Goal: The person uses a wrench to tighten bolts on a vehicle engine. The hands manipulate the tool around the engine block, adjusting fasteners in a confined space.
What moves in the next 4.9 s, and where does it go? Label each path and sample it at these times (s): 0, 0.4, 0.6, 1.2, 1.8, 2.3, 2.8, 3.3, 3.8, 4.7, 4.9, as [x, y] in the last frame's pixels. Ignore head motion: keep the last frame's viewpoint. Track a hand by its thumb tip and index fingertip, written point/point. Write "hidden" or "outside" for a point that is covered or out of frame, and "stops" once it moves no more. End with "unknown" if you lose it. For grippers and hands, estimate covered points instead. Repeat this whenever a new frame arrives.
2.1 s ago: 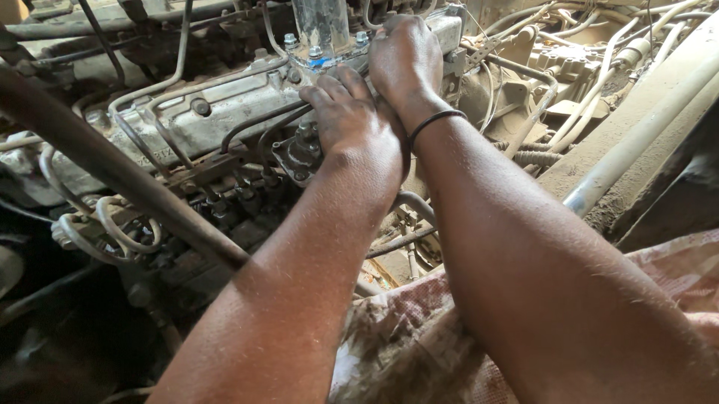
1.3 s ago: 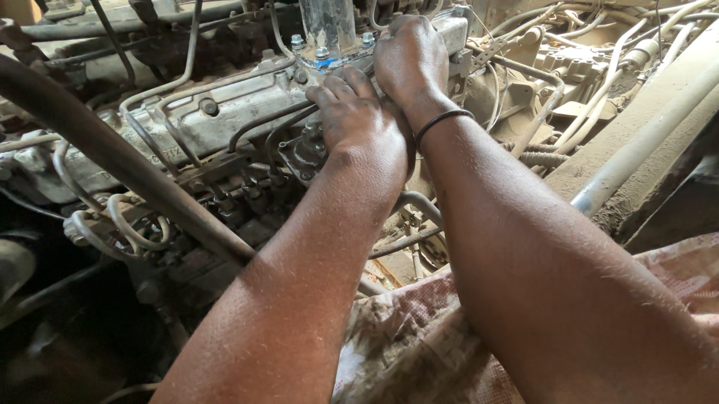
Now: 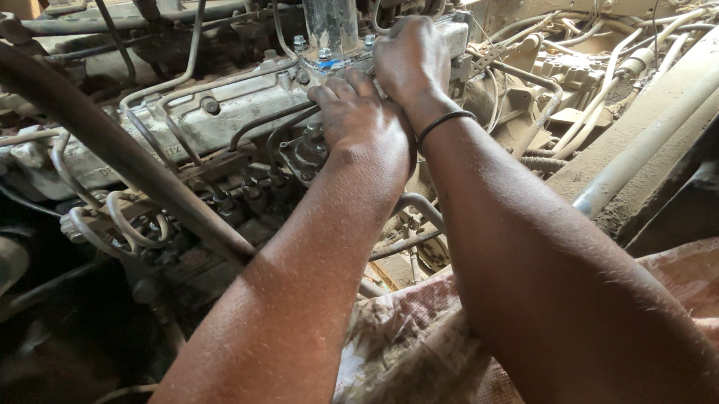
silver offset ring wrench: [418, 28] [408, 20] [400, 14] [401, 22] [391, 15] outside [418, 9] [422, 19] [427, 22] outside outside
left hand: [394, 156]/[372, 95] [403, 117]/[379, 83] [388, 145]/[364, 112] [396, 144]/[377, 100] [393, 156]/[368, 104] [290, 34]/[314, 51] [291, 28]/[300, 51] [295, 33]/[302, 53] [299, 34]/[305, 51] [285, 0]/[297, 14] outside/[298, 10]

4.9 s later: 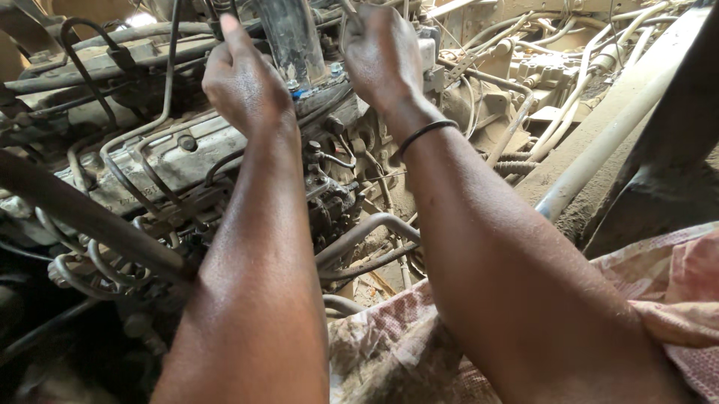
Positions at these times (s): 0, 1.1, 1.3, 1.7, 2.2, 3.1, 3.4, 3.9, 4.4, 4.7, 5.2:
silver offset ring wrench: [353, 13] [367, 45] [377, 52] [363, 42] [323, 30] [369, 78] [357, 64] [364, 79] [346, 49] [370, 77] [361, 56]
left hand: [225, 21]/[259, 55] [265, 54]/[274, 77] [266, 69]/[286, 74] [284, 88]/[300, 100] [277, 74]/[283, 84] [279, 65]/[294, 88] [268, 63]/[298, 90] [294, 74]/[295, 85] [294, 79]/[291, 84] [305, 78]/[291, 76] [291, 80]/[289, 77]
right hand: [362, 31]/[356, 45] [365, 33]/[353, 23] [368, 33]/[357, 34] outside/[358, 26] [318, 10]/[325, 1] [353, 74]/[353, 63] [356, 60]/[356, 49] [344, 82]/[349, 70] [332, 35]/[336, 43] [330, 55]/[337, 56] [341, 53]/[338, 53]

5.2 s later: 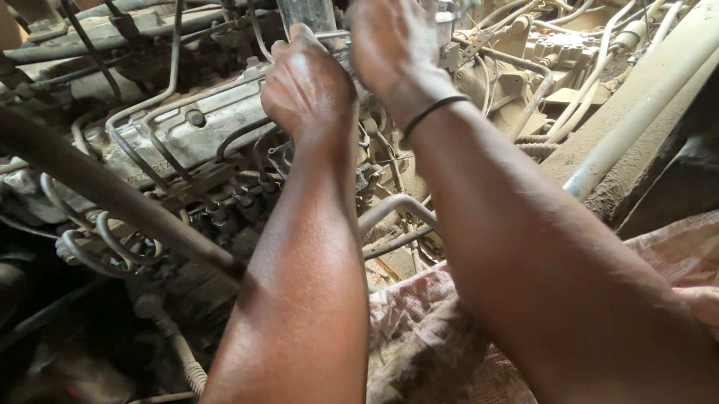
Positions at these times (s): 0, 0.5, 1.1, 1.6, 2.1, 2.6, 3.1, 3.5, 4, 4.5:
left hand: [307, 50]/[305, 48] [321, 54]/[305, 51] [306, 46]/[321, 66] [321, 47]/[314, 57] [309, 35]/[318, 55] [297, 30]/[308, 47] [314, 46]/[328, 66] [324, 54]/[316, 57] [308, 42]/[321, 62] [338, 44]/[324, 54]

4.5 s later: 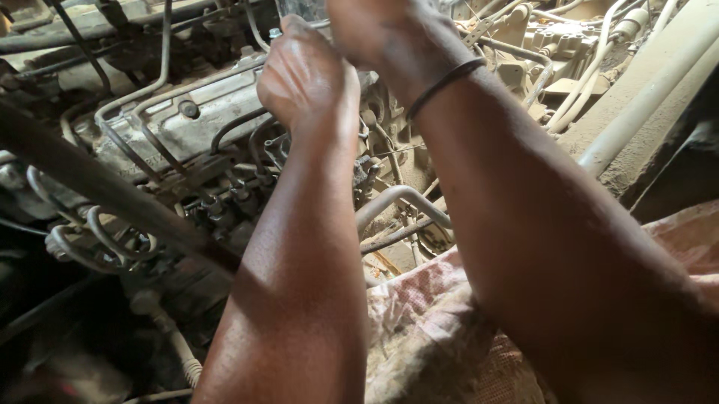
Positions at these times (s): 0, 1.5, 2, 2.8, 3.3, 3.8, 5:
silver offset ring wrench: [382, 18] [364, 18] [369, 22] [379, 12] [391, 11] [368, 9] [378, 2]
left hand: [326, 33]/[312, 44] [362, 117]/[307, 64] [380, 164]/[345, 90] [373, 130]/[324, 65] [374, 138]/[322, 59] [364, 114]/[334, 77] [341, 106]/[343, 106]
right hand: [337, 5]/[344, 10] [341, 21]/[339, 13] [346, 28]/[343, 21] [363, 27]/[357, 19] [377, 26]/[364, 18] [352, 4]/outside [353, 19]/[337, 5]

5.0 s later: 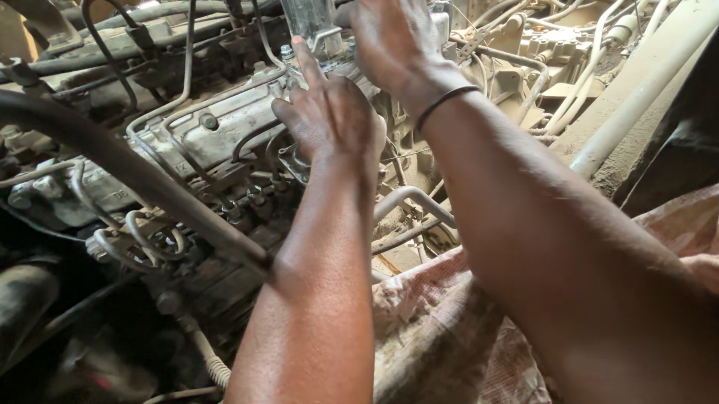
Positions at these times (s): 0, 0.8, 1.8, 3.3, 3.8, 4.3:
silver offset ring wrench: [382, 17] [389, 22] [388, 28] [390, 26] [399, 35] [380, 22]
left hand: [347, 113]/[348, 114] [362, 114]/[326, 83] [373, 101]/[329, 61] [368, 108]/[337, 85] [360, 86]/[335, 76] [363, 107]/[336, 82]
right hand: [358, 33]/[343, 20] [354, 31]/[354, 32] [340, 40]/[343, 40] [352, 29]/[353, 24] [367, 50]/[353, 45] [362, 37]/[349, 29]

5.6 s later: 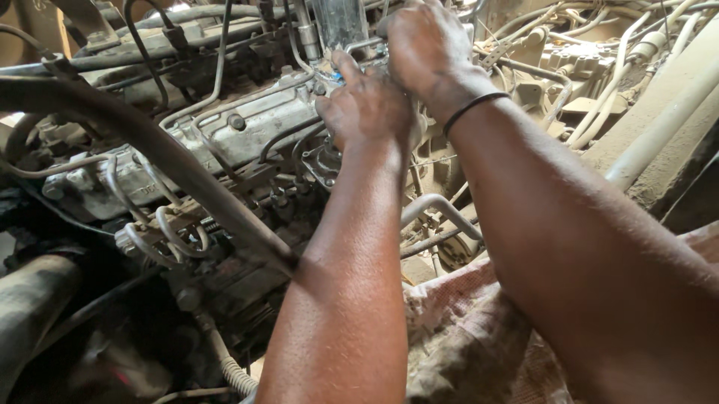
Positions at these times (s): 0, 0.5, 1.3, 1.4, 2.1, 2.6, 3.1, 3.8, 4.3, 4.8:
silver offset ring wrench: [412, 29] [423, 43] [415, 29] [413, 27] [416, 36] [397, 57] [426, 29] [427, 34] [433, 34] [414, 31]
left hand: [391, 112]/[371, 79] [430, 109]/[383, 73] [389, 105]/[365, 90] [392, 110]/[362, 84] [386, 116]/[360, 89] [413, 120]/[382, 102] [379, 110]/[364, 109] [400, 115]/[362, 82] [395, 111]/[375, 104] [394, 120]/[367, 109]
right hand: [401, 44]/[380, 34] [389, 51]/[387, 42] [405, 50]/[387, 38] [404, 49]/[386, 35] [410, 50]/[405, 40] [371, 60]/[352, 50] [425, 45]/[396, 30] [404, 54]/[405, 49] [417, 43]/[402, 31] [408, 42]/[379, 31]

